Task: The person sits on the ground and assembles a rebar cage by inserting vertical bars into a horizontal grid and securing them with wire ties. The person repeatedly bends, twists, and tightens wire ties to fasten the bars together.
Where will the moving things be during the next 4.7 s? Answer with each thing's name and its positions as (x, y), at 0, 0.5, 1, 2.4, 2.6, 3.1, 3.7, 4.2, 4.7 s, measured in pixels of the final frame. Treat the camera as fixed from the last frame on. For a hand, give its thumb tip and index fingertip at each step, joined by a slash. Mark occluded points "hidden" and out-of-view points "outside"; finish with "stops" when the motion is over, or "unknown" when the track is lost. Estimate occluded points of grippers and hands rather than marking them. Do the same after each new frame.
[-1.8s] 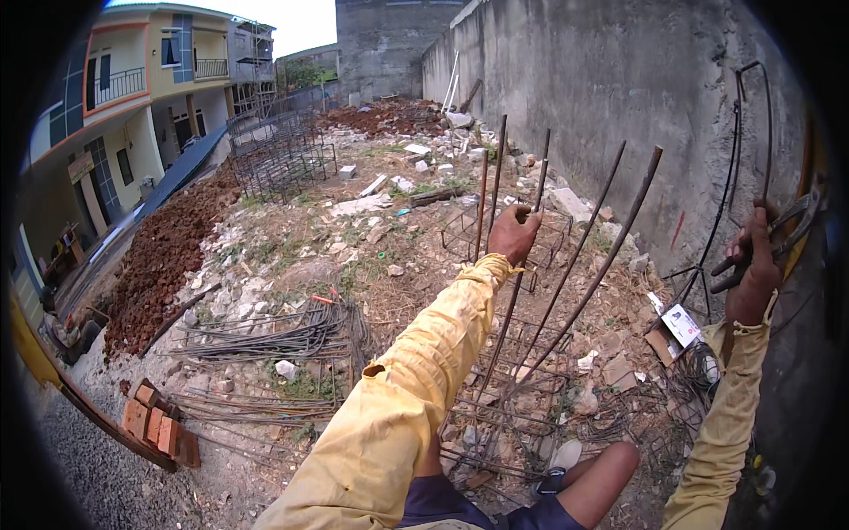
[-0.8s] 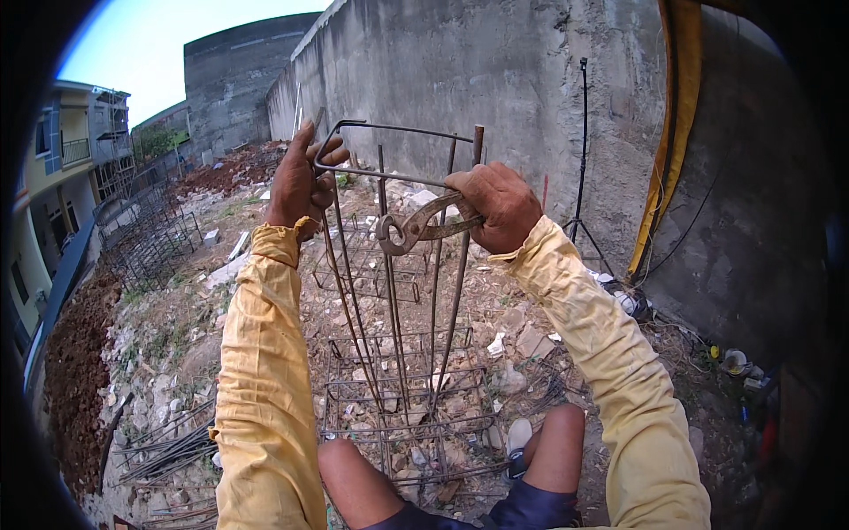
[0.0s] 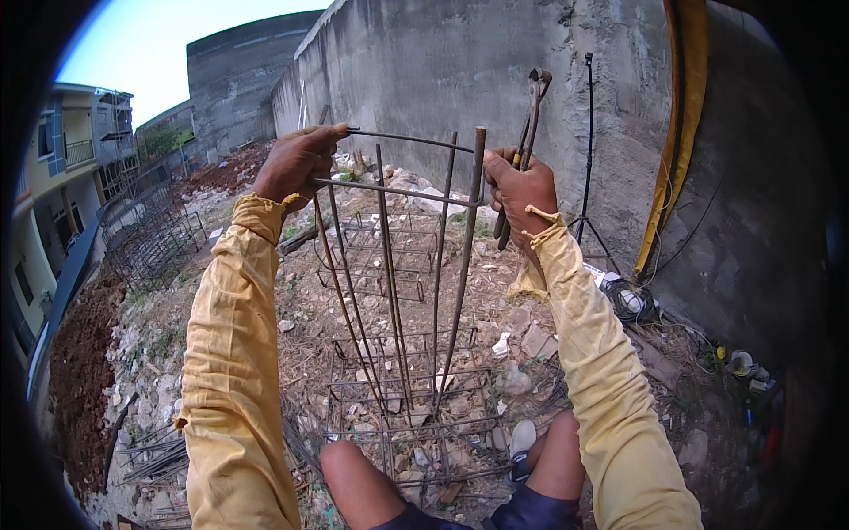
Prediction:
rusty steel tying pincers: (527, 139) (492, 126) (480, 116) (500, 127) (499, 128) (510, 132) (517, 131) (496, 175) (500, 180)
rectangular rebar stirrup: (401, 164) (405, 152) (391, 146) (393, 146) (391, 146) (408, 169) (406, 183) (408, 199) (407, 201)
left hand: (340, 126)/(344, 136) (346, 116)/(338, 137) (337, 124)/(330, 145) (338, 173)/(362, 180) (348, 171)/(383, 180) (358, 184)/(393, 198) (358, 188)/(391, 203) (355, 188)/(395, 203) (321, 178)/(385, 196)
right hand: (489, 154)/(488, 163) (475, 137)/(478, 150) (460, 121)/(453, 134) (473, 137)/(460, 153) (473, 136)/(461, 152) (481, 138)/(471, 155) (489, 142)/(480, 157) (495, 126)/(481, 145) (507, 127)/(492, 145)

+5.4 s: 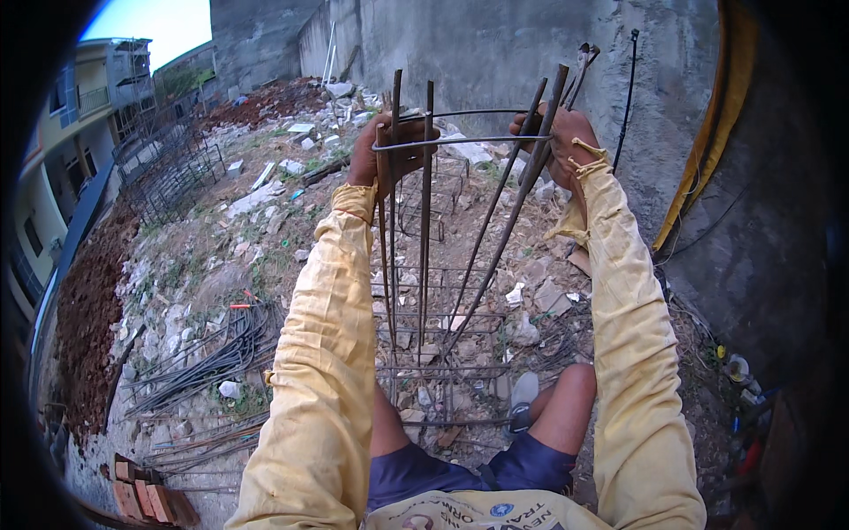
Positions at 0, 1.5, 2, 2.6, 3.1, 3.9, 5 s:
rusty steel tying pincers: (570, 95) (503, 204) (545, 213) hidden hidden (488, 105) (497, 225)
rectangular rebar stirrup: (464, 127) (434, 219) (434, 212) (432, 217) (427, 218) (426, 226) (433, 233)
left hand: (386, 111)/(426, 122) (380, 193)/(395, 195) (342, 176)/(345, 190) (388, 181)/(392, 189) (382, 192)/(380, 206) (368, 205)/(380, 217) (383, 224)/(379, 230)
right hand: (539, 103)/(524, 115) (490, 207)/(487, 222) (522, 215)/(518, 226) (497, 102)/(501, 101) (477, 98)/(483, 100) (477, 109)/(493, 103) (483, 228)/(482, 240)

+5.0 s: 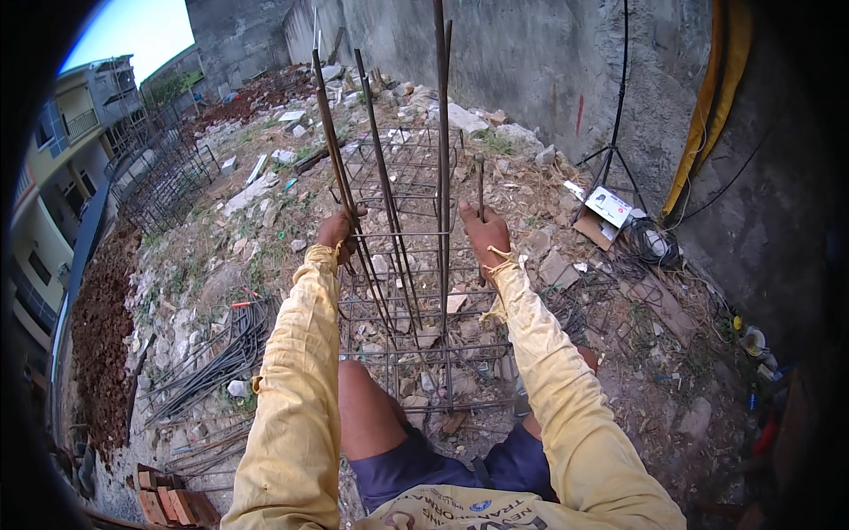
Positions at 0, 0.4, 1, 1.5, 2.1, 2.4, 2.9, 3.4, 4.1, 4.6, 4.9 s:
rusty steel tying pincers: (480, 199) (468, 190) (469, 197) (467, 195) (465, 181) (464, 181) (471, 224) (463, 279) (494, 300) (436, 237) (436, 317)
rectangular rebar stirrup: (402, 217) (399, 216) (397, 217) (393, 216) (393, 212) (396, 209) (403, 251) (409, 283) (433, 296) (401, 307) (403, 302)
left hand: (360, 209)/(356, 216) (353, 216)/(363, 214) (348, 230)/(353, 225) (342, 227)/(354, 238) (340, 220)/(353, 238) (342, 225)/(357, 231) (350, 262)/(361, 272) (363, 290)/(373, 299) (367, 289)/(377, 297) (364, 291)/(380, 298) (373, 288)/(390, 295)
right hand: (464, 204)/(466, 216) (456, 198)/(462, 210) (456, 201)/(462, 211) (454, 197)/(453, 203) (450, 193)/(449, 203) (449, 192)/(449, 199) (456, 230)/(451, 237) (455, 265)/(453, 272) (460, 317)/(467, 318) (412, 291)/(416, 280) (427, 319)/(431, 328)

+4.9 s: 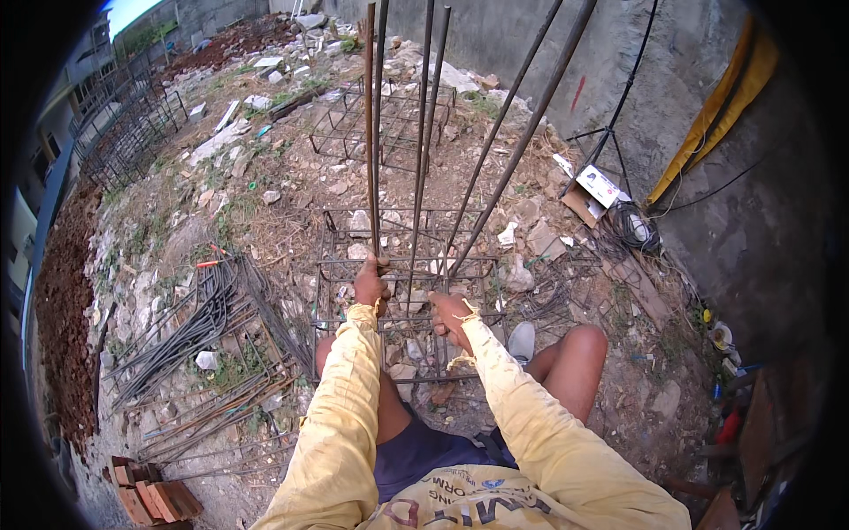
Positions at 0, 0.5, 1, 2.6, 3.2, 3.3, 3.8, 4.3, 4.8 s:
rusty steel tying pincers: (444, 285) (438, 286) (455, 332) (418, 278) (416, 289) (421, 282) (418, 288) (415, 307) (449, 340)
rectangular rebar stirrup: (414, 268) (414, 284) (421, 280) (416, 280) (409, 286) (413, 283) (414, 286) (413, 297) (416, 308)
left hand: (373, 249)/(389, 258) (370, 262)/(388, 269) (370, 262)/(383, 268) (370, 276)/(382, 281) (369, 281)/(381, 286) (374, 278)/(386, 283) (370, 284)/(381, 286) stops
right hand: (434, 287)/(438, 297) (421, 288)/(415, 309) (444, 346)/(445, 350) (407, 280)/(406, 298) (405, 290)/(407, 305) (411, 286)/(412, 299) (407, 290)/(411, 303) (407, 308)/(412, 316) (443, 352)/(450, 361)

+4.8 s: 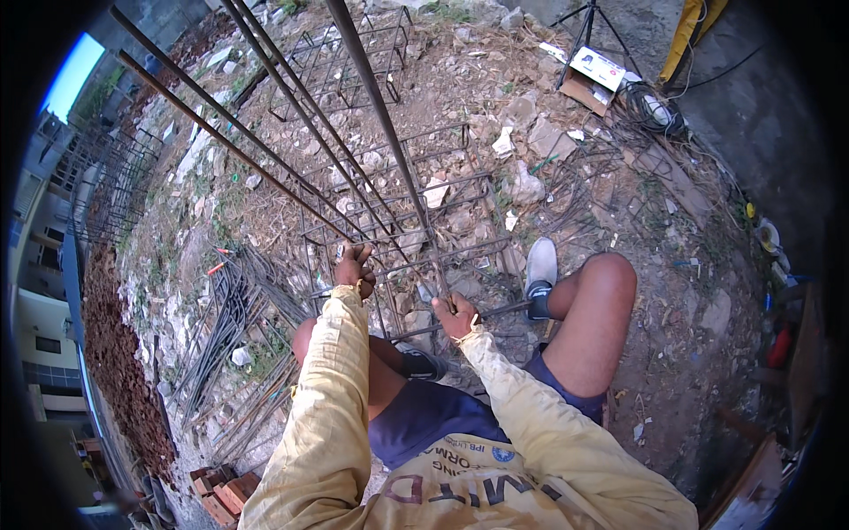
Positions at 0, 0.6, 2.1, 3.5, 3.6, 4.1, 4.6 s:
rusty steel tying pincers: (440, 285) (411, 309) (471, 277) (450, 222) (445, 220) (440, 230) (430, 255)
rectangular rebar stirrup: (403, 254) (405, 277) (446, 266) (429, 230) stops
left hand: (351, 246)/(364, 245) (372, 289)/(380, 285) (405, 214)/(384, 196) (415, 251)/(418, 256) (414, 251)/(416, 256) (394, 243)/(402, 247) (391, 240)/(399, 250)
right hand: (435, 301)/(448, 308) (407, 322)/(412, 313) (464, 274)/(464, 280) (441, 238)/(444, 240) (442, 237)/(447, 237) (444, 248)/(451, 248) (426, 267)/(431, 270)

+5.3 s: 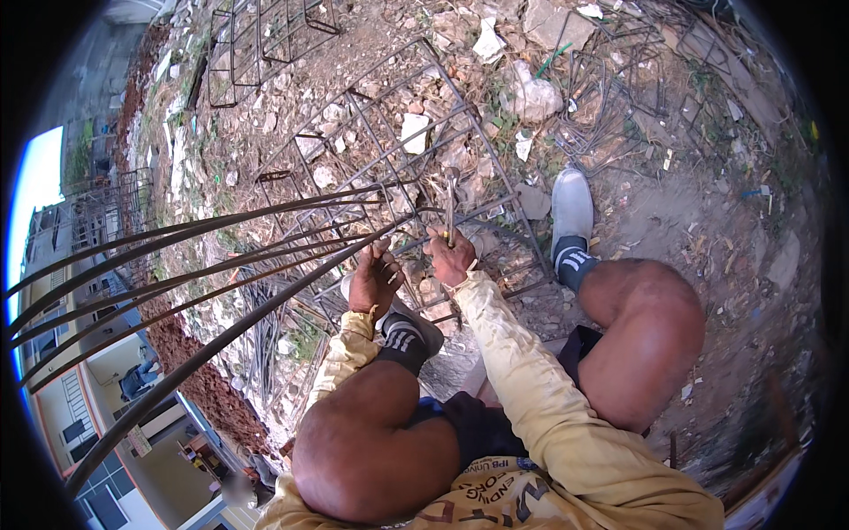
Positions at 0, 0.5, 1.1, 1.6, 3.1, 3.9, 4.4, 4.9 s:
rusty steel tying pincers: (451, 212) (404, 224) (417, 215) (454, 203) (425, 199) (422, 198) (421, 199) (433, 206)
rectangular rebar stirrup: (403, 219) (385, 220) (387, 219) (393, 211) stops
left hand: (364, 244)/(383, 249) (361, 241)/(373, 244) (364, 238)/(380, 240) (386, 259)/(386, 248) (394, 248)/(404, 229) (396, 218)/(388, 216) (377, 233)/(377, 224) (393, 237)/(393, 238)
right hand: (433, 237)/(430, 230) (414, 253)/(423, 247) (417, 244)/(427, 243) (434, 231)/(433, 227) (416, 229)/(409, 228) (412, 231)/(406, 225) (409, 235)/(406, 233) (416, 230)/(416, 226)

